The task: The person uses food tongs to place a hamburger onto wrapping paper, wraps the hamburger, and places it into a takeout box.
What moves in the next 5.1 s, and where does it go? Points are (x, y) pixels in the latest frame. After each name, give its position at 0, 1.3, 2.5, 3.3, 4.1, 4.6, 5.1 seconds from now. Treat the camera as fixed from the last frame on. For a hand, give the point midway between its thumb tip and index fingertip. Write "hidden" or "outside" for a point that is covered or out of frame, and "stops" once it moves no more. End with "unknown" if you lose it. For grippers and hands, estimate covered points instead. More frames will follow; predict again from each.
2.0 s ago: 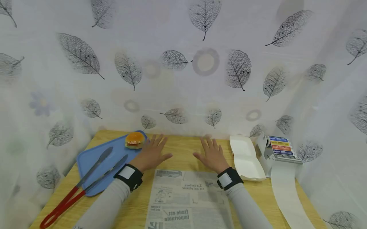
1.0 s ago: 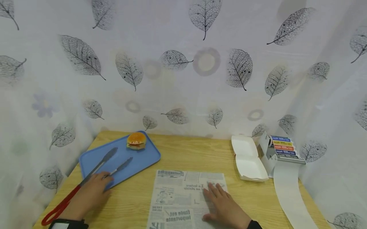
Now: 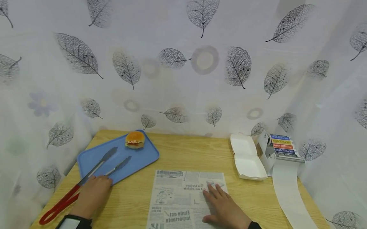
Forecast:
metal tongs with red handles: (81, 183) (81, 183) (81, 183) (106, 169) (148, 158) (173, 160) (194, 164)
newsprint wrapping paper: (189, 203) (196, 203) (198, 203) (187, 207) stops
blue plastic tray: (118, 160) (133, 159) (135, 159) (131, 161) (131, 161) (131, 161) (134, 161)
left hand: (108, 189) (121, 190) (124, 187) (109, 179) (179, 163) (171, 170) (125, 189)
right hand: (203, 206) (212, 210) (214, 213) (200, 203) (176, 172) (191, 179) (211, 178)

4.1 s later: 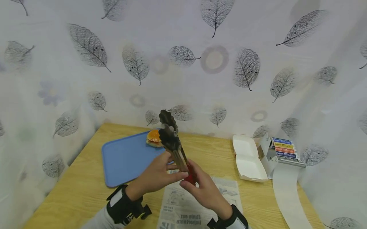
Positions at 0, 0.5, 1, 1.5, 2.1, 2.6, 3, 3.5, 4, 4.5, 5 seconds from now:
metal tongs with red handles: (178, 153) (189, 159) (205, 163) (179, 148) (169, 139) (168, 140) (170, 139) (193, 150) (222, 199) (227, 213) (229, 214)
hamburger: (154, 138) (154, 138) (154, 138) (154, 138) (154, 137) (155, 137) (154, 138) (171, 147) (195, 192) (200, 202) (198, 203)
left hand: (185, 160) (176, 167) (128, 183) (121, 185) stops
right hand: (181, 169) (195, 177) (214, 177) (192, 159) (180, 149) (178, 148) (180, 146) (209, 161) (241, 211) (245, 226) (247, 222)

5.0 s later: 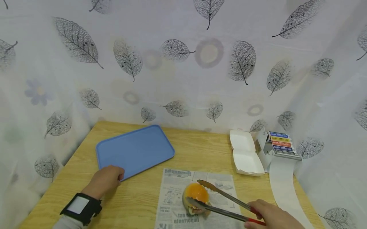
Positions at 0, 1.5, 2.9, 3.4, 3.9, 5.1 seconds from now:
metal tongs with red handles: (227, 209) (165, 141) (172, 142) stops
newsprint wrapping paper: (198, 216) (198, 216) (198, 216) (198, 216) (187, 204) (188, 209)
left hand: (119, 184) (119, 183) (119, 182) (143, 185) (171, 221) (166, 196)
right hand: (244, 216) (177, 145) (196, 147) (219, 180) (213, 192) (211, 203)

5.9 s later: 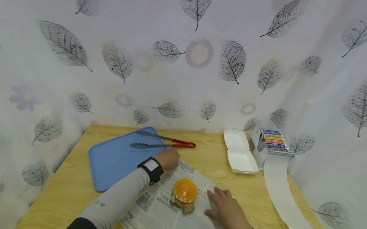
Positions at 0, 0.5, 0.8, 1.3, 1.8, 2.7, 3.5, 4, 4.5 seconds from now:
newsprint wrapping paper: (171, 210) (171, 209) (171, 210) (171, 209) (171, 211) (179, 215) (180, 216) stops
left hand: (177, 164) (177, 163) (178, 163) (178, 163) (184, 170) (188, 199) stops
right hand: (206, 204) (206, 204) (206, 204) (206, 204) (206, 204) (206, 203) (198, 214) outside unknown

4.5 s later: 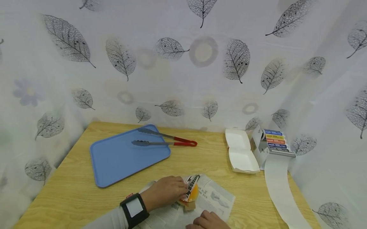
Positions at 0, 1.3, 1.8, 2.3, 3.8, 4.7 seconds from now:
newsprint wrapping paper: (183, 214) (183, 213) (183, 214) (182, 214) (189, 201) (189, 202)
left hand: (187, 196) (182, 187) (183, 193) (184, 194) (183, 198) (186, 198)

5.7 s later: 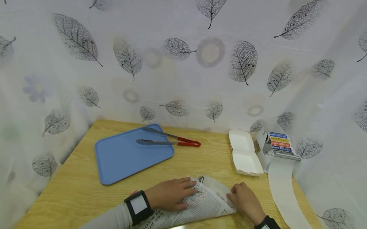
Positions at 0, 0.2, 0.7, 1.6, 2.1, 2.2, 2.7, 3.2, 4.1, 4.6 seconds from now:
newsprint wrapping paper: (197, 204) (196, 203) (197, 203) (197, 204) (196, 202) (196, 203) (196, 202) (196, 202) (194, 204) (183, 215)
right hand: (229, 195) (229, 196) (228, 193) (223, 186) (224, 180) (222, 179) (214, 170) (218, 167) (197, 171) (185, 181)

